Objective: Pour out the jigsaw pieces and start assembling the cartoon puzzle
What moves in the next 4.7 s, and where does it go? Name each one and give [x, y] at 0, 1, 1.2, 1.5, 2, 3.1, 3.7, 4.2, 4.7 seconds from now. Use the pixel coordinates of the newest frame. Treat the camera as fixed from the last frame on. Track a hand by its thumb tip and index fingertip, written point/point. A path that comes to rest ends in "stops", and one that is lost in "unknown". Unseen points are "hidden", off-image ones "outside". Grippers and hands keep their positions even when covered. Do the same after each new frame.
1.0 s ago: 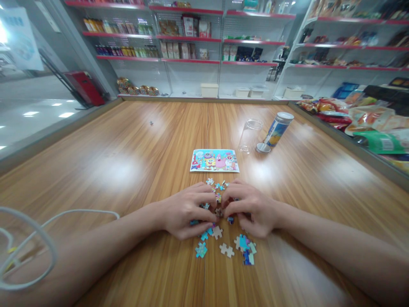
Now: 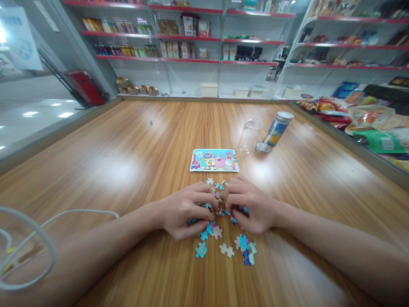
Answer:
left hand: [207, 224]/[214, 226] [206, 222]/[215, 223] [206, 221]/[210, 222] [210, 223]/[210, 220] [212, 228]/[209, 221] [212, 224]/[210, 221] [210, 226]/[213, 219] [209, 227]/[226, 220] [215, 248]/[225, 236]
right hand: [235, 213]/[231, 215] [221, 214]/[219, 212] [221, 214]/[220, 211] [221, 211]/[222, 209] [218, 236]/[220, 226] [222, 253]/[222, 236] [222, 247]/[224, 239] [235, 236]/[234, 234] [233, 251]/[236, 238]

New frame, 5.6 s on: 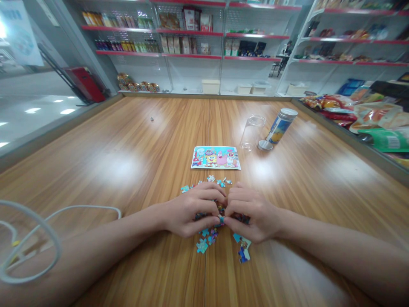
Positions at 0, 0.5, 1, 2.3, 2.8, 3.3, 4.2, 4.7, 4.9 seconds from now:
left hand: [220, 224]/[221, 225] [215, 230]/[216, 229] [219, 271]/[236, 240] [219, 238]/[236, 211] [219, 227]/[229, 205] [218, 226]/[229, 205] [218, 226]/[230, 204] [218, 227]/[231, 202] [218, 227]/[231, 201]
right hand: [226, 221]/[231, 222] [230, 228]/[236, 226] [242, 187]/[247, 191] [237, 194]/[235, 188] [238, 200]/[237, 196] [240, 192]/[238, 193] [243, 195]/[240, 195] [247, 192]/[245, 190] [253, 199]/[249, 191]

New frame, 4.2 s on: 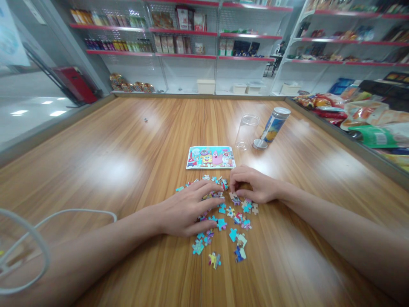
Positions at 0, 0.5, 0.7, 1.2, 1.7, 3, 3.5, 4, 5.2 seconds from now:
right hand: [239, 194]/[236, 195] [243, 191]/[241, 189] [249, 198]/[245, 190] [248, 202]/[249, 194] [239, 188]/[244, 185] [251, 207]/[247, 193] [248, 206]/[243, 198] [239, 189]/[241, 190] [237, 181]/[245, 187]

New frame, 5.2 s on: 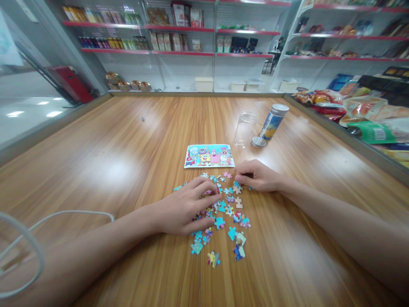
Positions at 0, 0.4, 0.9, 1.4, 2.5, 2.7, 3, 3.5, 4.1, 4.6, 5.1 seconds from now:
left hand: [213, 224]/[226, 200] [213, 224]/[226, 201] [212, 222]/[226, 203] [210, 221]/[226, 204] [210, 219]/[225, 200] [212, 223]/[226, 200] [213, 229]/[228, 201] [210, 231]/[228, 199] [210, 220]/[223, 210] [209, 210]/[224, 192] [204, 194]/[216, 184]
right hand: [236, 179]/[244, 185] [235, 175]/[242, 177] [238, 196]/[238, 191] [237, 192]/[233, 189] [240, 213]/[240, 203] [239, 212]/[240, 203] [239, 209]/[239, 205] [240, 199]/[242, 199] [232, 195]/[232, 194] [231, 185]/[227, 180] [231, 186]/[221, 178]

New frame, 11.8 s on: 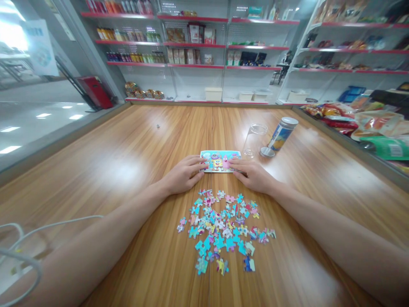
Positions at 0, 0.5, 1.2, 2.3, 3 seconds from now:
left hand: [202, 175]/[211, 167] [203, 176]/[206, 178] [204, 181]/[207, 182] [215, 195]/[219, 191] [210, 193]/[216, 192]
right hand: [235, 173]/[226, 166] [254, 152]/[263, 144] [258, 155]/[264, 152] [229, 192]/[225, 190] [229, 202]/[224, 203]

